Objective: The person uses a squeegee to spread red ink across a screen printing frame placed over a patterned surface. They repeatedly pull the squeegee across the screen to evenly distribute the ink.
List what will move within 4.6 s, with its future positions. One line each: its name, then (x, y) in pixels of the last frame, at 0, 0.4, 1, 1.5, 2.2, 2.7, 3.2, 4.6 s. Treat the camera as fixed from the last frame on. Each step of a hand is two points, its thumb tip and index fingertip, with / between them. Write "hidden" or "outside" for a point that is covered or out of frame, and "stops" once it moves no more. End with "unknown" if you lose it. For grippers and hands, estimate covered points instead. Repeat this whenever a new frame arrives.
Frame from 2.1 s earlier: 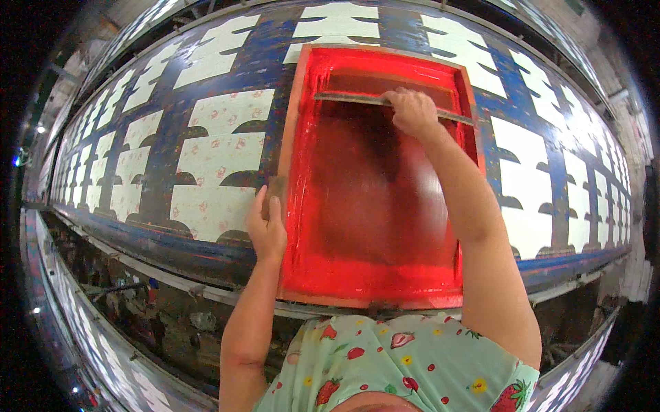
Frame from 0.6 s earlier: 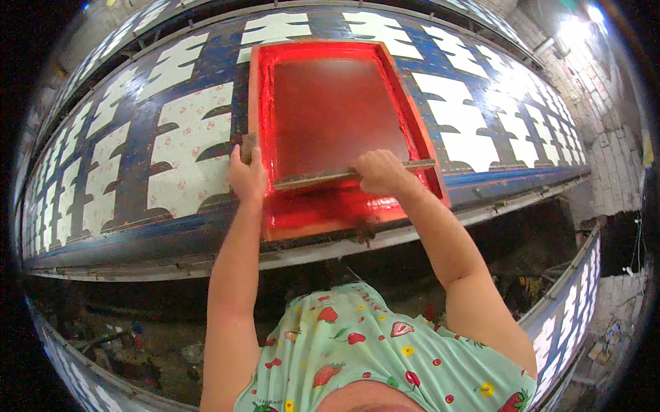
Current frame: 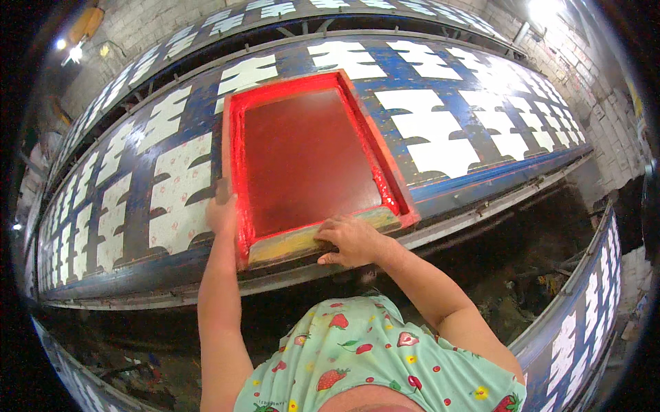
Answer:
red screen printing frame: (304, 160) (307, 155) (308, 153) (347, 133) (426, 128) (437, 129) (428, 135) (423, 135)
wooden squeegee: (325, 237) (326, 235) (326, 235) (326, 235) (326, 235) (326, 235) (464, 190) (406, 88)
left hand: (235, 195)/(225, 198) (228, 200)/(221, 201) (229, 205)/(222, 206) (257, 178)/(249, 175) (365, 167)/(355, 165) (378, 166)/(366, 165) (383, 159)/(367, 161) (377, 163)/(362, 162)
right hand: (323, 260)/(322, 236) (393, 192)/(395, 170) (401, 190)/(394, 176) (435, 168)/(428, 158) (493, 167)/(487, 157) (496, 173)/(494, 160) (477, 192)/(465, 185) (406, 90)/(400, 88)

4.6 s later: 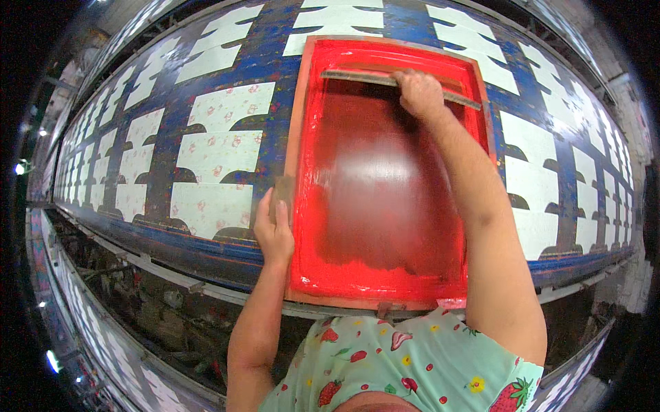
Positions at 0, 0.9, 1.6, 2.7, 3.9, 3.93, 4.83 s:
red screen printing frame: (387, 170) (392, 172) (398, 178) (402, 171) (518, 192) (521, 193) (525, 191)
wooden squeegee: (402, 83) (399, 95) (397, 261) (501, 289) (501, 289) (501, 289) (520, 281)
left hand: (280, 202)/(272, 190) (276, 198)/(269, 189) (294, 181)/(274, 168) (282, 194)/(271, 191) (423, 207)/(411, 199) (431, 210)/(418, 203) (475, 210)/(457, 205)
right hand: (404, 86)/(397, 79) (411, 100)/(406, 93) (395, 282)/(394, 271) (476, 245)/(489, 223) (554, 247)/(556, 236) (556, 248)/(558, 237) (541, 294)/(543, 283)

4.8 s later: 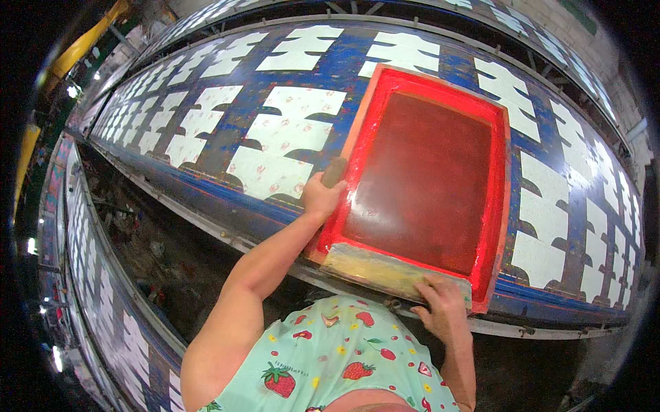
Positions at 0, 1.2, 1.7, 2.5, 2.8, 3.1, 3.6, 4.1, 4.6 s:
wooden squeegee: (396, 276) (417, 214) (440, 117) (446, 115) (432, 173) (417, 240) (402, 277) stops
left hand: (345, 183)/(332, 178) (327, 170)/(335, 169) (321, 178)/(322, 174) (319, 175)/(320, 173) (326, 170)/(328, 169) (336, 167)/(331, 161) (346, 175)/(329, 160) (331, 176)/(322, 170) (332, 181)/(323, 175)
right hand: (427, 303)/(425, 285) (424, 224)/(415, 204) (442, 118)/(435, 111) (450, 119)/(443, 113) (440, 178)/(435, 173) (422, 248)/(418, 238) (379, 289)/(397, 267) (480, 268)/(492, 252) (484, 266)/(492, 246)

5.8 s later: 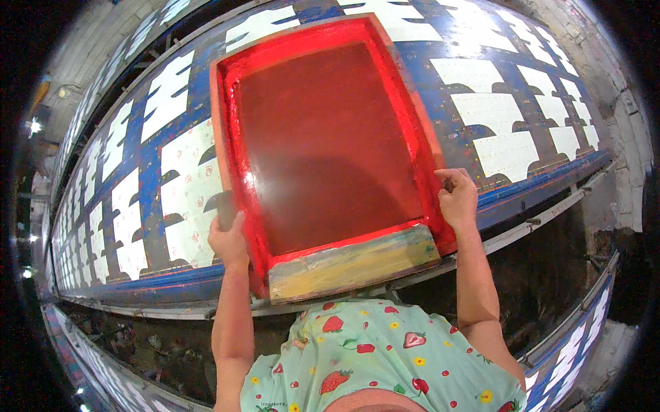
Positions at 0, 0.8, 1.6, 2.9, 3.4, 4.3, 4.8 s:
red screen printing frame: (325, 149) (345, 147) (343, 158) (336, 142) (339, 151) (349, 153) (342, 144)
wooden squeegee: (354, 265) (374, 258) (381, 251) (320, 49) (331, 79) (378, 253) (385, 256)
left hand: (240, 212)/(230, 210) (268, 205)/(256, 204) (256, 190)/(252, 184) (252, 213)/(244, 207) (250, 208)/(245, 204) (269, 189)/(245, 185) (255, 197)/(244, 197)
right hand: (445, 191)/(438, 174) (417, 261)/(404, 244) (397, 259)/(377, 247) (326, 48)/(313, 45) (338, 81)/(328, 77) (371, 269)/(373, 246) (446, 210)/(448, 192)

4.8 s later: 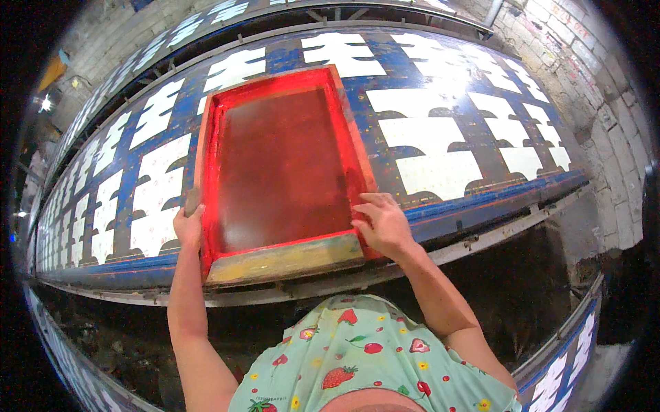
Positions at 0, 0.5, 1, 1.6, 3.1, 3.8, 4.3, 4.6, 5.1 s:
red screen printing frame: (282, 170) (280, 168) (288, 160) (388, 144) (425, 148) (423, 141) (416, 142) (411, 142) (415, 146)
wooden squeegee: (285, 261) (285, 261) (285, 261) (285, 261) (454, 209) (443, 166) (400, 88) (392, 70) (403, 88)
left hand: (202, 205)/(195, 206) (199, 213)/(194, 213) (197, 209)/(195, 207) (293, 182)/(282, 178) (359, 161)/(343, 161) (356, 164)/(341, 166) (353, 173)/(336, 174) (354, 175)/(336, 177) (347, 174)/(334, 175)
right hand: (356, 223)/(358, 206) (372, 214)/(369, 191) (384, 197)/(376, 182) (473, 181)/(465, 170) (461, 213)/(450, 207) (451, 170)/(438, 162) (403, 88)/(392, 84) (397, 72)/(386, 68) (411, 92)/(399, 89)

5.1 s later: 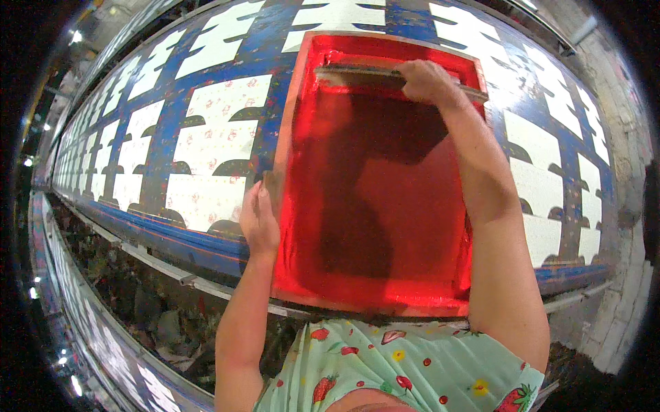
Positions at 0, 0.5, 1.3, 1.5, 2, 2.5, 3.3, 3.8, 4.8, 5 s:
red screen printing frame: (382, 167) (385, 176) (389, 163) (397, 177) (394, 176) (429, 177) (533, 198) (539, 202) (553, 224) (553, 224)
wooden squeegee: (400, 78) (394, 232) (382, 292) (382, 292) (382, 292) (382, 292) (382, 292) (382, 292) (536, 288) (534, 291)
left hand: (263, 190)/(260, 182) (274, 175)/(267, 165) (280, 180)/(265, 176) (272, 178)/(256, 175) (272, 187)/(259, 184) (280, 180)/(273, 173) (452, 210)/(444, 202) (467, 212)/(457, 209) unknown
right hand: (409, 86)/(397, 78) (408, 244)/(395, 227) (427, 296)/(433, 277) (472, 263)/(485, 245) (476, 256)/(484, 237) (507, 256)/(510, 239) (563, 259)/(566, 247) (567, 259)/(570, 247) (545, 291)/(538, 279) (542, 294)/(535, 280)

